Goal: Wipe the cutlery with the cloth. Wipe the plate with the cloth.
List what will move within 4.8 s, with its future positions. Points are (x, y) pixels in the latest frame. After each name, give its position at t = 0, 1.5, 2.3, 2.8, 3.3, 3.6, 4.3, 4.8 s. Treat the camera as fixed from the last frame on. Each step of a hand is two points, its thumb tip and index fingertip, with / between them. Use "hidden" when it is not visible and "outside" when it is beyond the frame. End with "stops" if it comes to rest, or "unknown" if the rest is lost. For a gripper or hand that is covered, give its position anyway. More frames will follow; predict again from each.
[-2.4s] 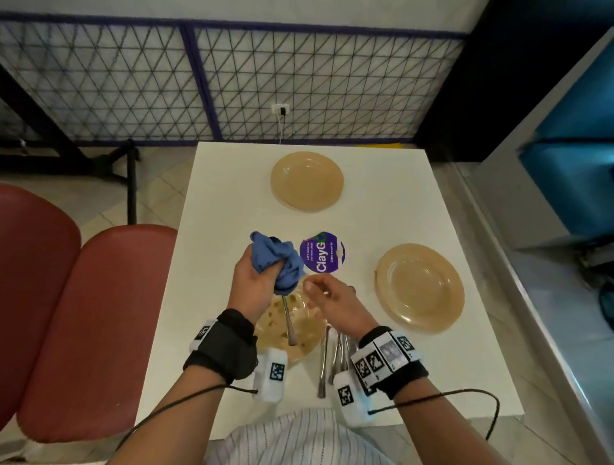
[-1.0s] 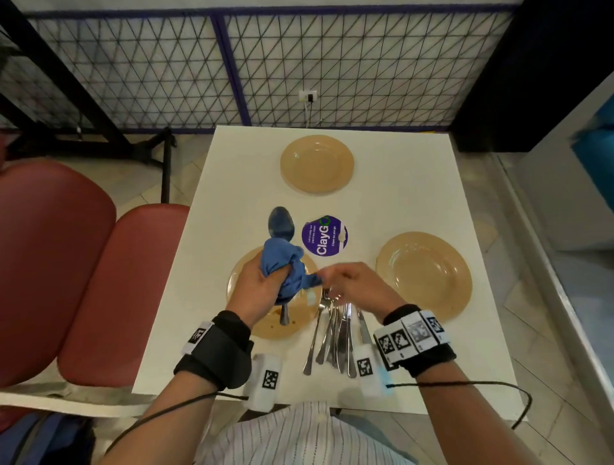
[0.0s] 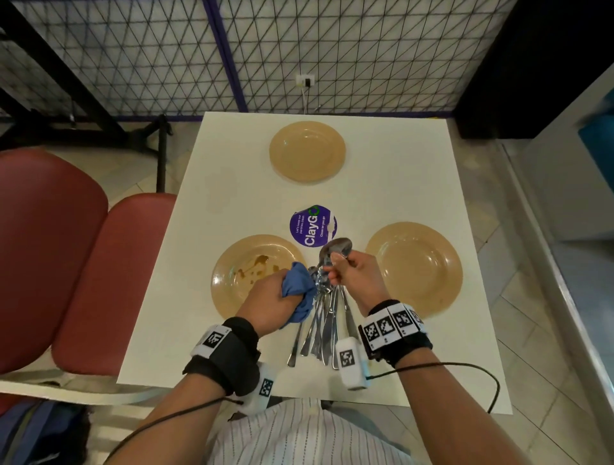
blue cloth: (299, 290) (220, 275) (224, 282) (277, 248) (236, 231) (276, 263) (235, 232) (241, 238)
tan plate: (258, 277) (241, 272) (226, 278) (224, 254) (238, 256) (252, 237) (254, 244) (264, 220)
metal spoon: (321, 272) (317, 305) stops
left hand: (300, 288)/(303, 290) (221, 291)/(219, 253) (214, 291)/(217, 276) (268, 250)/(278, 226) (227, 239)/(235, 217) (264, 280)/(279, 257) (228, 245)/(239, 226) (231, 252)/(241, 232)
right hand: (334, 256)/(328, 261) (286, 297)/(291, 305) (268, 295)/(266, 265) (275, 287)/(267, 250) (282, 279)/(270, 249) (299, 258)/(290, 230) (302, 258)/(291, 232) (315, 236)/(307, 209)

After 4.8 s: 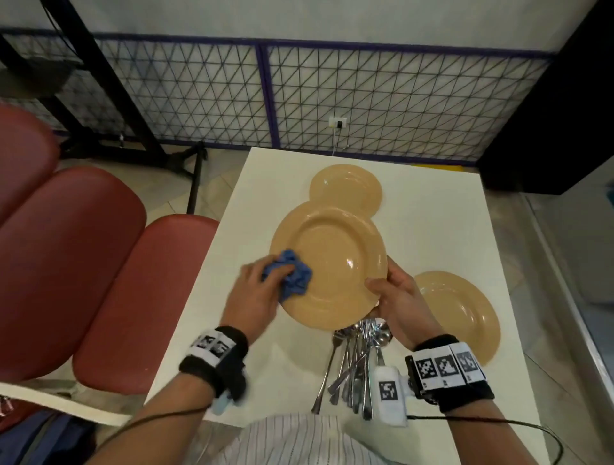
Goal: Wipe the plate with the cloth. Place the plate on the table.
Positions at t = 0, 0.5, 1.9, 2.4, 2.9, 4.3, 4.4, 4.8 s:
blue cloth: (291, 274) (323, 230) (284, 224) (285, 243) (295, 326) (221, 359) stops
tan plate: (329, 265) hidden hidden hidden (313, 277) (265, 269) hidden hidden
left hand: (280, 287)/(290, 268) (304, 259)/(316, 224) (257, 226)/(272, 209) (275, 256)/(285, 257) (281, 289)/(294, 296) unknown

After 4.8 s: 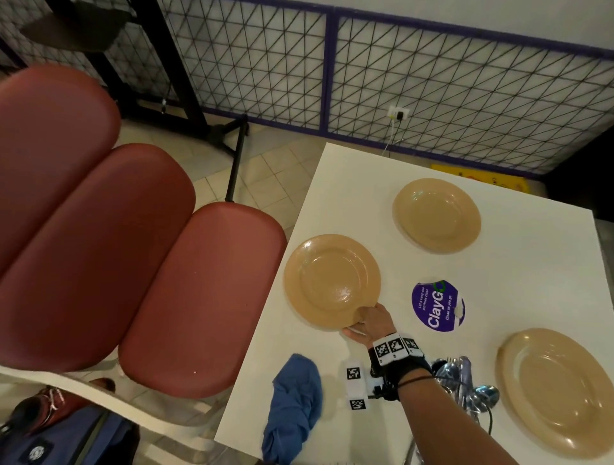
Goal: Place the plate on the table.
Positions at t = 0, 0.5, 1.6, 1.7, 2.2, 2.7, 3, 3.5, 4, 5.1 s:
tan plate: (437, 216) (437, 216) hidden hidden hidden hidden (448, 203) stops
tan plate: (559, 391) (559, 391) (559, 391) (559, 391) (559, 391) (559, 391) (559, 391) hidden hidden (577, 350)

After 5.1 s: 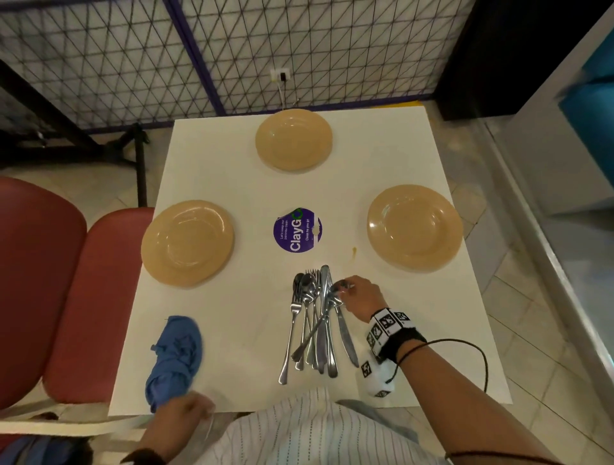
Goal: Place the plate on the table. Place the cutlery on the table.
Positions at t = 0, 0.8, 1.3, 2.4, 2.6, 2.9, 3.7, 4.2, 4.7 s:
metal spoon: hidden (386, 343) (402, 368) (336, 310) (276, 287) (224, 289) (200, 296) (185, 303) (180, 299)
metal table knife: hidden (327, 331) (328, 335) (263, 307) (203, 314) (163, 320) (176, 312) (187, 326) (188, 323)

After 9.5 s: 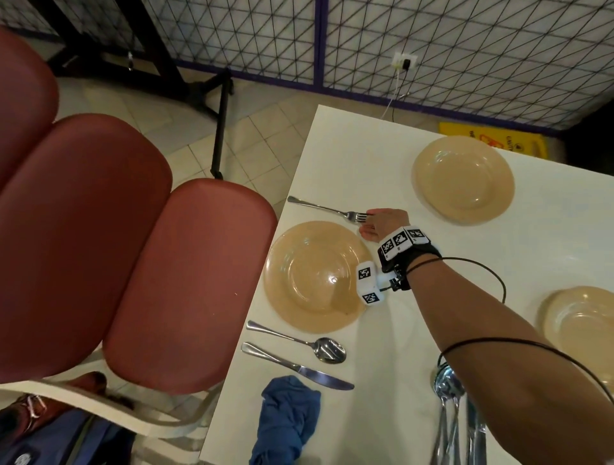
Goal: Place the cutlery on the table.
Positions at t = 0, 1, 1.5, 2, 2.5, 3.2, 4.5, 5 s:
metal spoon: (442, 412) (442, 412) (442, 412) (438, 419) (443, 424) (386, 300) (403, 163) (405, 159)
metal table knife: (484, 437) (484, 437) (484, 437) (482, 427) (490, 430) (498, 397) (452, 202) (439, 186)

